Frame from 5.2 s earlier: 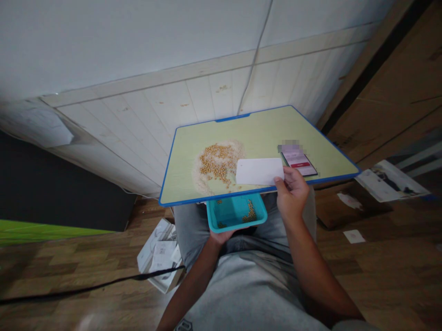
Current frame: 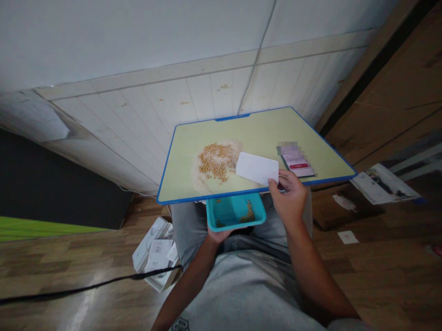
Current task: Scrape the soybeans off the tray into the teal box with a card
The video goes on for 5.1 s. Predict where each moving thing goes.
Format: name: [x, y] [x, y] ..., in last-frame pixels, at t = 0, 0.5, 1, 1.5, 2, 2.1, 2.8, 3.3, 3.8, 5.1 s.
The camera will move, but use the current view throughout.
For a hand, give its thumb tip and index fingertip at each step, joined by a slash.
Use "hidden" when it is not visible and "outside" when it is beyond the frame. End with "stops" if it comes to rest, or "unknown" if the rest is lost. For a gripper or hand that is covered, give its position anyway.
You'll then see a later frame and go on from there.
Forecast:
white card: [258, 169] [242, 181] [248, 177] [261, 168] [262, 170] [263, 170] [259, 171] [254, 173] [248, 179] [243, 176]
right hand: [268, 178]/[272, 173] [252, 186]/[257, 184] [257, 182]/[265, 183] [268, 176]/[276, 178] [271, 178]/[276, 178] [271, 178]/[276, 178] [268, 178]/[274, 178] [264, 179]/[270, 181] [258, 183]/[264, 185] [253, 185]/[258, 188]

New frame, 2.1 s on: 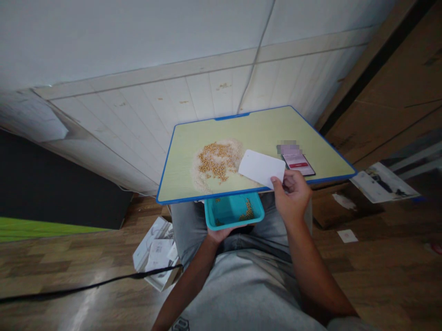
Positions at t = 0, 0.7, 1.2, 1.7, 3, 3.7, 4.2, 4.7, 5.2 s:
white card: [262, 169] [259, 170] [254, 172] [247, 179] [243, 176] [244, 170] [236, 163] [230, 164] [232, 172]
right hand: [271, 177]/[276, 177] [268, 177]/[274, 177] [264, 179]/[270, 181] [258, 183]/[264, 184] [253, 184]/[258, 187] [254, 177]/[259, 179] [247, 170]/[248, 169] [242, 168]/[240, 167] [245, 175]/[244, 174]

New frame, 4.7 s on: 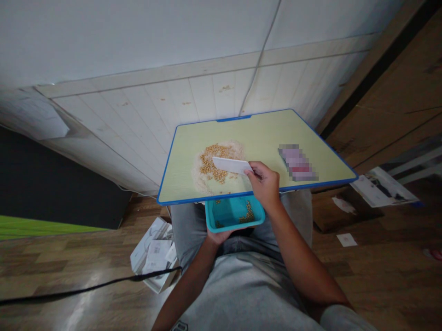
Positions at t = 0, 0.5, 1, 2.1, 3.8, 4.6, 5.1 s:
white card: [233, 165] [235, 174] [240, 179] [239, 181] [252, 178] [247, 181] [232, 181]
right hand: [244, 170]/[242, 169] [247, 177]/[246, 176] [253, 182]/[251, 181] [251, 183]/[251, 183] [264, 179]/[266, 180] [259, 181]/[261, 181] [244, 181]/[245, 180]

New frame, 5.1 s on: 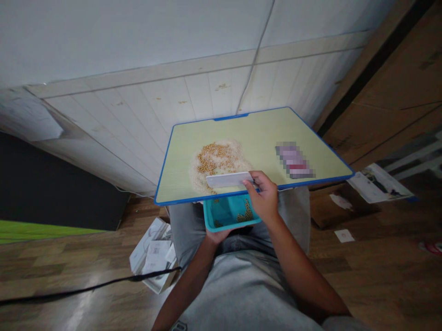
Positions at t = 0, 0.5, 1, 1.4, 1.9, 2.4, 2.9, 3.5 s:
white card: [229, 180] [228, 181] [231, 182] [233, 183] [232, 184] [242, 172] [239, 175] [253, 167]
right hand: [241, 180]/[243, 179] [241, 180]/[241, 179] [244, 181]/[245, 180] [245, 181]/[245, 181] [244, 182]/[245, 183] [253, 177]/[256, 177] [249, 180]/[251, 178] [262, 175]/[265, 172]

